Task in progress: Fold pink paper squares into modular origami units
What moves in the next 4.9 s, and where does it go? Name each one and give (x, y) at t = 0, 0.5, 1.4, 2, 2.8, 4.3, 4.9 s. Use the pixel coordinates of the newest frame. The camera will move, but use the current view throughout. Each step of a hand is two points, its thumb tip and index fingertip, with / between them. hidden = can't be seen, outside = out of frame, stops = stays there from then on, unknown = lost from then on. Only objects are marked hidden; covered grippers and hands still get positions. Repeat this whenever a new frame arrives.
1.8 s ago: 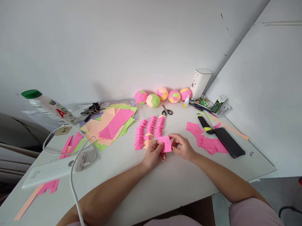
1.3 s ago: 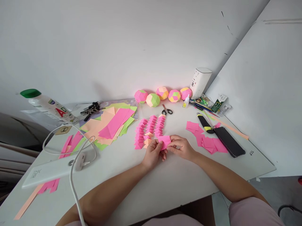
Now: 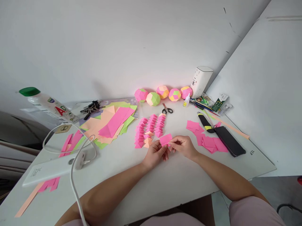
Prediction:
small pink paper square: (166, 139) (165, 140) (166, 141) (166, 143) (170, 137) (169, 147) (169, 147)
right hand: (169, 143)/(169, 145) (170, 142)/(171, 138) (168, 144)/(170, 147) (171, 147)/(171, 149) (172, 141)/(173, 144) stops

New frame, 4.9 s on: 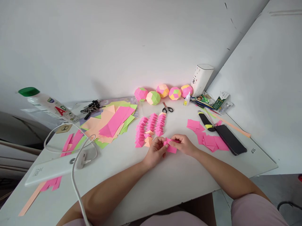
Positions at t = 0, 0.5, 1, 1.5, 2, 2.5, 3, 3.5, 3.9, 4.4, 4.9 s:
left hand: (169, 144)/(167, 142) (169, 145)/(170, 138) (169, 144)/(171, 141) (168, 145)/(169, 137) (168, 145)/(172, 140) (169, 146)/(173, 143) (167, 144)/(171, 141) (168, 144)/(172, 142) (168, 144)/(172, 143) (168, 143)/(168, 146) (168, 144)/(166, 140)

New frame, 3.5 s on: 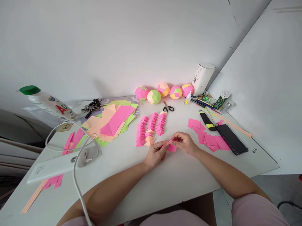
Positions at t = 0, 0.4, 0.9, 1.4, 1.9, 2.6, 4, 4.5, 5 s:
left hand: (169, 144)/(173, 141) (168, 144)/(173, 142) (168, 143)/(169, 146) (168, 143)/(167, 140) (167, 141)/(166, 137) (168, 140)/(167, 139) (167, 140)/(166, 143) stops
right hand: (170, 142)/(171, 141) (170, 142)/(172, 143) (173, 138)/(173, 142) (172, 139)/(170, 141) (170, 141)/(167, 141) (170, 141)/(166, 140) (170, 142)/(167, 146) (170, 143)/(168, 146) (174, 145)/(174, 147)

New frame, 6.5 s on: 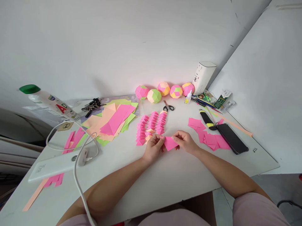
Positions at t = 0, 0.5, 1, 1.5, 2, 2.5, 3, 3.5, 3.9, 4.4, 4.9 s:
left hand: (164, 137)/(163, 140) (165, 137)/(162, 140) (165, 139)/(161, 139) (168, 143)/(167, 134) (168, 143)/(168, 136) (168, 142)/(170, 140) (169, 142)/(170, 142) (169, 143)/(170, 143) (169, 142)/(169, 143) stops
right hand: (173, 137)/(174, 140) (171, 140)/(174, 139) (169, 143)/(171, 141) (169, 143)/(172, 142) stops

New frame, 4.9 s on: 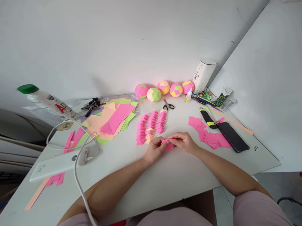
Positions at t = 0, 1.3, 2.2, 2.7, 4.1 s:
left hand: (169, 141)/(169, 144) (164, 138)/(164, 143) (166, 141)/(165, 144) (168, 142)/(167, 144) (164, 137)/(166, 136)
right hand: (171, 140)/(169, 140) (171, 140)/(170, 142) (174, 139)/(175, 141) (170, 142)/(171, 144) (172, 137)/(169, 136)

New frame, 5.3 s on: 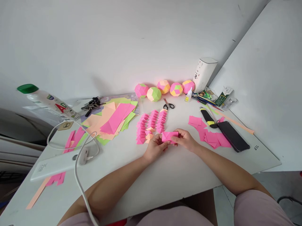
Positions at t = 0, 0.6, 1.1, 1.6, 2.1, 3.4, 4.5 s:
left hand: (171, 141)/(167, 141) (165, 136)/(169, 143) (166, 136)/(168, 142) (168, 139)/(169, 142) stops

